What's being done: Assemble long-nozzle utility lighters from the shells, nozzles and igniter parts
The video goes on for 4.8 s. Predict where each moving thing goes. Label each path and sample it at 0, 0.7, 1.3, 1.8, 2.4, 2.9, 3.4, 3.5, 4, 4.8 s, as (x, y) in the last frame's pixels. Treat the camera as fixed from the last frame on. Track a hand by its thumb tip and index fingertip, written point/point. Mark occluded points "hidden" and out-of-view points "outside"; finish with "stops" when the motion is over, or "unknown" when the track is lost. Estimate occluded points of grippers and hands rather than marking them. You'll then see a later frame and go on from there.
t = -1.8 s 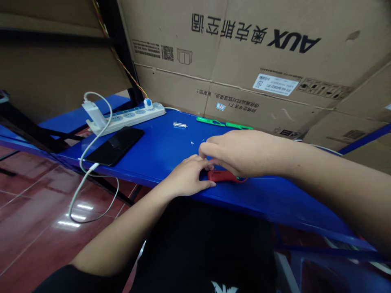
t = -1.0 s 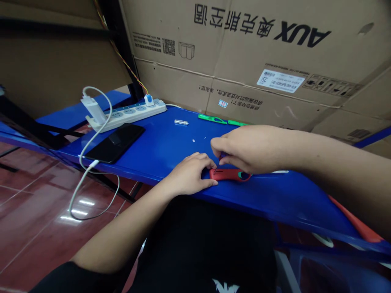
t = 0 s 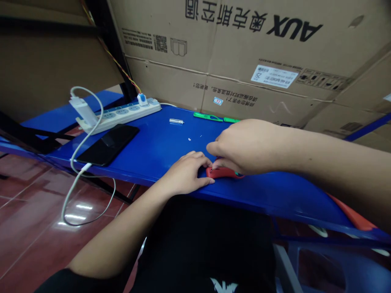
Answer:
red long-nozzle lighter: (231, 173) (230, 174) (233, 174) (235, 172) (238, 173) (241, 176) (237, 174) (235, 175) (216, 122) (227, 120)
small screwdriver with clear and red handle: (216, 159) (220, 156) (218, 157) (218, 153) (225, 154) (282, 160) (286, 160) stops
left hand: (212, 181)/(211, 171) (213, 181)/(210, 170) (213, 180)/(211, 170) (213, 181)/(210, 171) (213, 180)/(211, 171) (237, 184)/(235, 163) (235, 187)/(233, 173) (235, 188)/(234, 174) (219, 106)/(218, 117) (235, 127)/(222, 144)
right hand: (218, 164)/(221, 158) (220, 161)/(214, 151) (220, 166)/(211, 152) (215, 159)/(218, 148) (219, 161)/(231, 154) (284, 162)/(284, 162) (246, 175)/(246, 175) (245, 176)/(245, 176) (221, 135)/(225, 116) (228, 135)/(226, 123)

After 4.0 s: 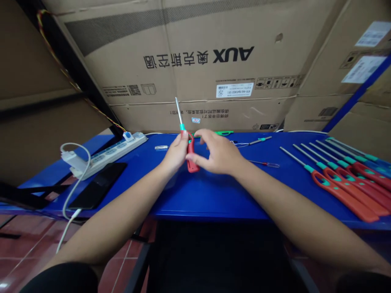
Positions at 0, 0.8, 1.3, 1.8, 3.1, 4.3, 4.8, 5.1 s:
red long-nozzle lighter: (189, 143) (196, 137) (205, 130) (206, 118) (310, 181) (305, 168) (301, 164) (297, 161)
left hand: (187, 129)/(194, 136) (207, 143)/(204, 159) (217, 167)/(203, 173) (214, 161)/(204, 169) (209, 168)/(208, 164) (210, 171)/(210, 165) (192, 138)/(189, 134) (189, 138)/(187, 135)
right hand: (191, 155)/(194, 136) (206, 151)/(203, 140) (212, 132)/(207, 133) (223, 122)/(212, 132) (315, 189)/(313, 180) (304, 177)/(309, 169) (266, 145)/(264, 136) (223, 140)/(224, 134)

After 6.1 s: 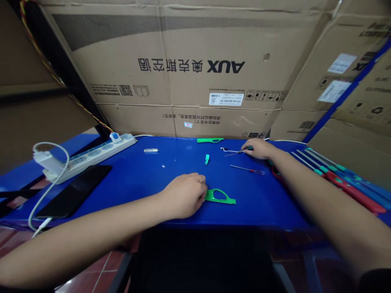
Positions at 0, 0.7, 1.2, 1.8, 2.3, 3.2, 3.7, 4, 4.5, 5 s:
metal nozzle with teal collar and igniter wires: (244, 151) (243, 159) (228, 163) (234, 197) (239, 198) (233, 193) (234, 193) (236, 195) (235, 195) (234, 192)
left hand: (202, 199)/(202, 201) (202, 208)/(213, 184) (196, 172)/(206, 153) (201, 188)/(206, 187) (208, 196)/(214, 189) (221, 194)/(225, 195) (222, 194)/(224, 195) (221, 195)/(224, 196) (220, 197)/(225, 192) (222, 199)/(224, 186)
right hand: (241, 153)/(239, 147) (248, 161)/(247, 158) (244, 162)/(242, 159) (251, 198)/(245, 193) (249, 201)/(242, 191) (243, 201)/(232, 195) (244, 199)/(233, 194) (238, 203)/(233, 192) (239, 203)/(234, 197) (236, 197)/(232, 191)

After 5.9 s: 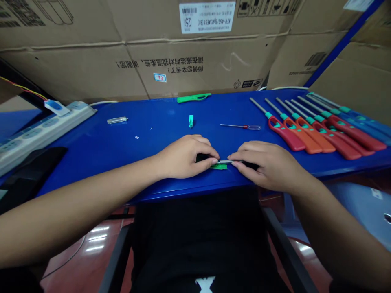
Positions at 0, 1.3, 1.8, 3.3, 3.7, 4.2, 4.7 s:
green lighter shell half: (213, 165) (207, 165) (210, 164) (198, 163) stops
left hand: (217, 162)/(221, 161) (214, 173)/(222, 164) (215, 169)/(217, 170) (189, 161)/(197, 158) (195, 160)/(198, 157) (193, 160)/(197, 161) (190, 162)/(197, 162)
right hand: (237, 164)/(228, 161) (235, 164)/(232, 165) (229, 165)/(223, 166) (226, 165)/(222, 165) stops

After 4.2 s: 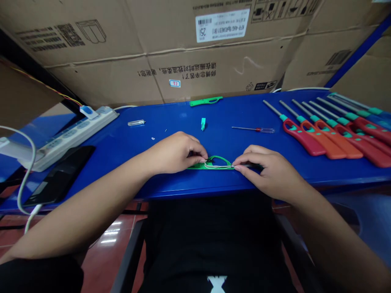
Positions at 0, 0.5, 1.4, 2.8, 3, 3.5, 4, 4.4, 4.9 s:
green lighter shell half: (210, 164) (210, 164) (214, 164) (214, 167) (214, 166) (217, 168) stops
left hand: (205, 161)/(209, 161) (203, 162)/(209, 163) (207, 165)/(211, 170) (211, 171)/(212, 173) (211, 172)/(212, 174) (211, 174)/(215, 176) (211, 179)/(216, 178) (211, 177)/(217, 177) (211, 178)/(219, 176)
right hand: (238, 166)/(233, 167) (238, 166)/(233, 167) (238, 167)/(233, 168) (225, 170)/(222, 174) (225, 170)/(221, 172) (227, 172)/(222, 175) (225, 171)/(223, 176) (226, 174)/(219, 177) (226, 176)/(220, 178)

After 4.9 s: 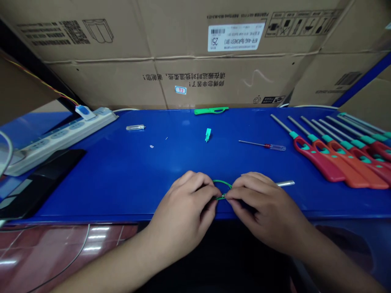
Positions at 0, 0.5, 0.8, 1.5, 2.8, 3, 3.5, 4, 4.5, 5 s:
left hand: (216, 201)/(224, 198) (215, 203)/(224, 198) (216, 201)/(224, 199) (218, 200)/(220, 200) (219, 219)/(223, 215) (219, 203)/(222, 198) (217, 202)/(222, 205) (216, 209)/(218, 210) (218, 199)/(220, 202) (216, 199)/(216, 203)

